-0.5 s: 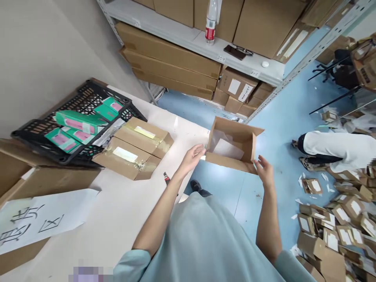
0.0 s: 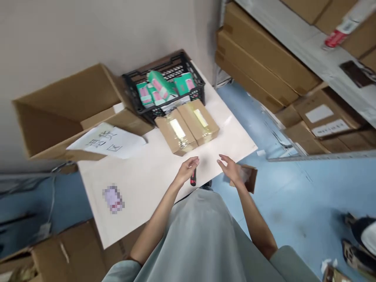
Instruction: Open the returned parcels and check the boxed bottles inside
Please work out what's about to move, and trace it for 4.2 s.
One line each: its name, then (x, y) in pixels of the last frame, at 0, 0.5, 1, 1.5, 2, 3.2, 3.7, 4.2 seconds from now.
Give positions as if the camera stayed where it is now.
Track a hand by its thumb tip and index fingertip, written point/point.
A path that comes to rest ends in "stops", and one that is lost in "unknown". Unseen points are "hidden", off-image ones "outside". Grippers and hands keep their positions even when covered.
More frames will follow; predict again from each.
taped cardboard parcel with white labels: (176, 132) (175, 133) (142, 177) (140, 197) (139, 195) (132, 188) (132, 186) (130, 182)
left hand: (200, 162)/(199, 159) (160, 176)/(161, 172) (131, 185)/(118, 178) (137, 219)/(133, 204) (133, 216)/(134, 202) (129, 210)/(130, 202) (127, 200)/(126, 192) (127, 201)/(122, 192)
right hand: (217, 160)/(218, 156) (179, 144)/(178, 153) (167, 177)/(173, 184) (164, 203)/(171, 185) (164, 197)/(167, 183) (159, 189)/(165, 177) (154, 180)/(160, 166) (159, 172)/(164, 164)

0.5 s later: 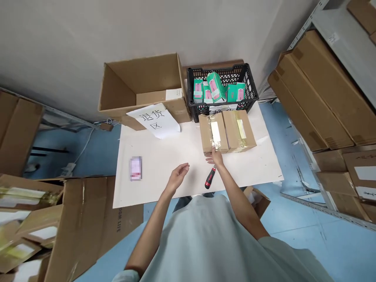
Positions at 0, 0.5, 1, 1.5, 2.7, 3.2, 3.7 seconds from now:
taped cardboard parcel with white labels: (213, 133) (141, 171) (109, 191) (99, 193) (123, 180) (121, 179) (103, 176)
left hand: (190, 167)/(189, 164) (161, 164)/(151, 153) (152, 196)/(152, 180) (152, 192)/(154, 179) (152, 185)/(152, 178) (153, 176)/(153, 168) (154, 177)/(152, 167)
right hand: (212, 144)/(207, 152) (191, 170)/(195, 179) (181, 193)/(191, 178) (182, 187)/(188, 175) (184, 178)/(189, 169) (182, 168)/(189, 157) (189, 163)/(193, 157)

